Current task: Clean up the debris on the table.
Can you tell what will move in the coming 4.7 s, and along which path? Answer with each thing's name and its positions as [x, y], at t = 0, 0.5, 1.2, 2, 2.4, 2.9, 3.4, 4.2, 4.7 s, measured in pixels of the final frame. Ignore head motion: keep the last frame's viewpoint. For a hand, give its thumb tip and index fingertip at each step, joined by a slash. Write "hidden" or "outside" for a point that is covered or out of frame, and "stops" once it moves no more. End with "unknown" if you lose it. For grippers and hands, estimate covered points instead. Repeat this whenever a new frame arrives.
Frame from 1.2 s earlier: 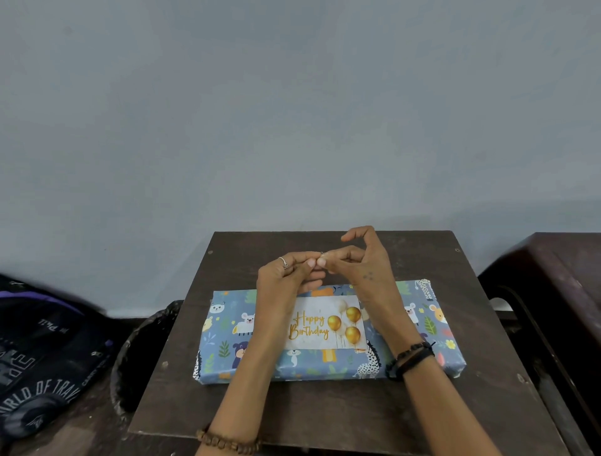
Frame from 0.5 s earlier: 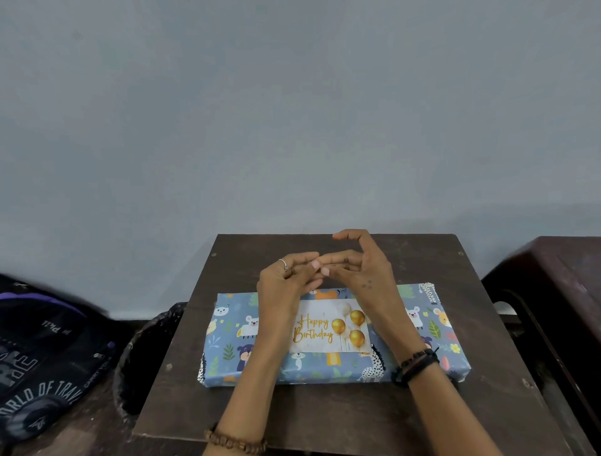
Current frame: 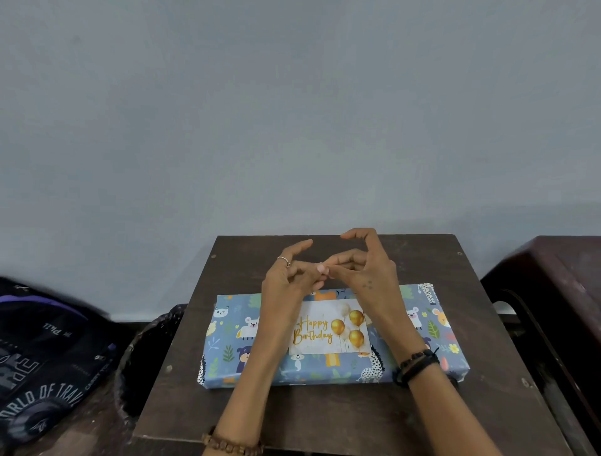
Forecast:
small scrap of tape backing: [322, 268] [314, 264] [271, 256] [176, 315] [144, 334] [129, 332] hidden hidden hidden
blue wrapped birthday gift box: [332, 336] [332, 336] [332, 336] [332, 336] [332, 336] [332, 336] [332, 336] [325, 305] [331, 286]
left hand: [323, 264]/[319, 249] [310, 265]/[317, 248] [262, 249]/[279, 271] [125, 362]/[126, 363] [152, 372]/[141, 363] [136, 335]/[144, 331] [188, 334]/[199, 320] [245, 322]/[224, 295] [249, 296]/[239, 288]
right hand: [322, 263]/[339, 237] [336, 257]/[338, 240] [277, 251]/[266, 245] [141, 318]/[139, 325] [152, 323]/[148, 328] [136, 321]/[127, 327] [205, 316]/[183, 314] [400, 312]/[410, 292] [402, 279]/[416, 265]

